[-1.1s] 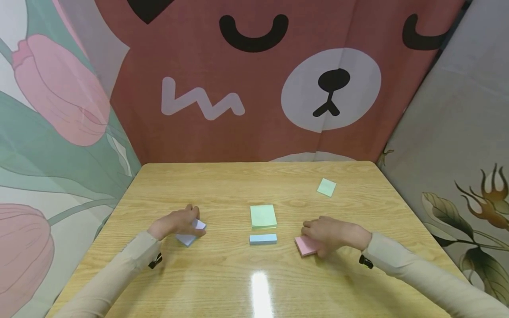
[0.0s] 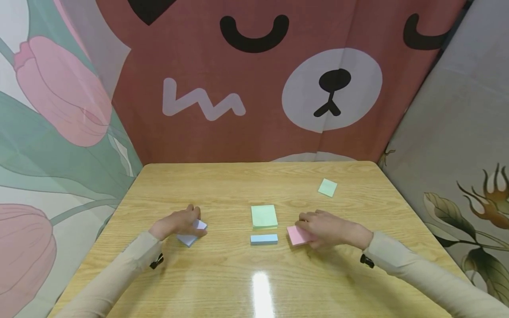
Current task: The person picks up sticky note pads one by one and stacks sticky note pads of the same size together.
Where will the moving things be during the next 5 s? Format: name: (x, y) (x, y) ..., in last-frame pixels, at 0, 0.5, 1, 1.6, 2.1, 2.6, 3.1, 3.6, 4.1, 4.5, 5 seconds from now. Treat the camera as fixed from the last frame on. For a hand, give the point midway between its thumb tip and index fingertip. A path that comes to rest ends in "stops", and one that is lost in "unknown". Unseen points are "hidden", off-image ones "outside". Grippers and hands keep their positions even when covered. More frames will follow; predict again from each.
pink sticky note pad: (300, 235) (298, 232) (297, 230) (294, 223) (293, 219) (293, 220) (293, 221) (293, 223) (293, 227) stops
right hand: (305, 236) (302, 233) (301, 231) (297, 223) (297, 219) (297, 220) (296, 221) (296, 224) (295, 227) stops

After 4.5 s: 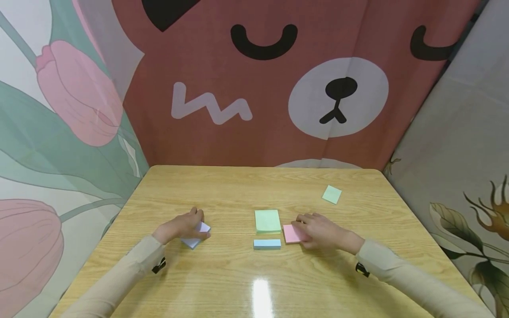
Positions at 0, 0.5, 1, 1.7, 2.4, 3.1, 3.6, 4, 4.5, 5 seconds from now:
pink sticky note pad: (297, 233) (297, 233) (297, 234) (294, 225) (289, 213) (276, 204) (271, 196) stops
right hand: (299, 234) (299, 234) (299, 234) (296, 226) (291, 213) (277, 206) (272, 197) (272, 197) (273, 199) (276, 198)

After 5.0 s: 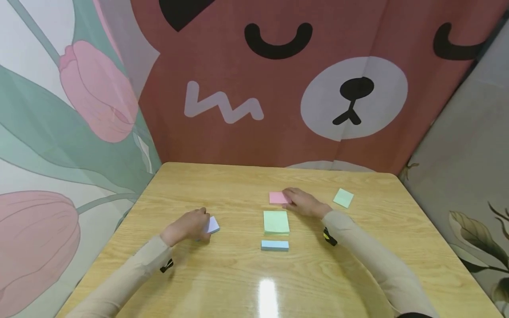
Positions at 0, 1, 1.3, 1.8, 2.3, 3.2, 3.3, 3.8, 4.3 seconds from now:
lavender sticky note pad: (207, 227) (214, 218) (218, 214) (229, 210) (238, 202) (252, 197) (254, 197) (264, 195) (269, 194)
left hand: (208, 231) (219, 220) (223, 214) (233, 211) (243, 203) (257, 199) (258, 198) (269, 198) (275, 196)

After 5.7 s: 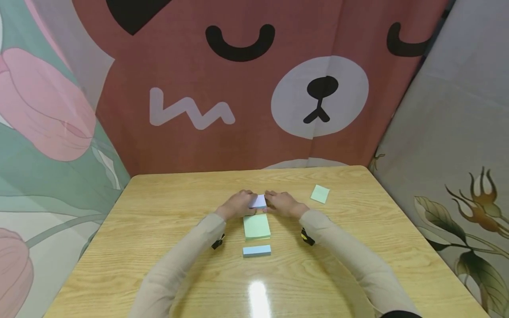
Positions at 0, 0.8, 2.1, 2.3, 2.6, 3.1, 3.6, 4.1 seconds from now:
left hand: (260, 205) (260, 206) (252, 203) (249, 204) stops
right hand: (266, 204) (266, 206) (264, 204) (264, 204) (265, 204) (265, 203) (268, 204) (276, 208)

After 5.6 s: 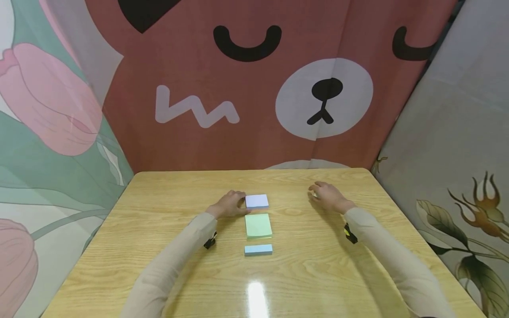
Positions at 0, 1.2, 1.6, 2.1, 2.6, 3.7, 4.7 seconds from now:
right hand: (312, 193) (316, 197) (316, 197) (317, 194) (316, 195) (324, 197) (323, 198)

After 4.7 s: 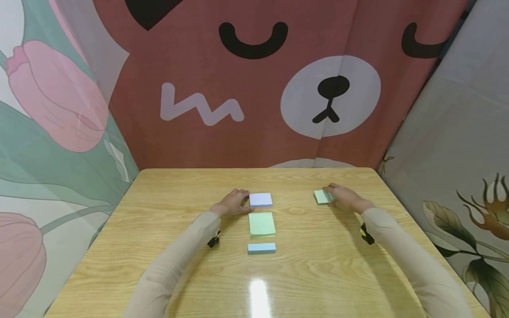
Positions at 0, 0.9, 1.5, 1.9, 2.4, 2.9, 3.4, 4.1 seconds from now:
small light green sticky note pad: (324, 196) (321, 195) (319, 195) (316, 196) (312, 198) (310, 198) (307, 199) (297, 196)
right hand: (328, 197) (324, 195) (321, 195) (318, 197) (315, 199) (313, 199) (311, 199) (299, 197)

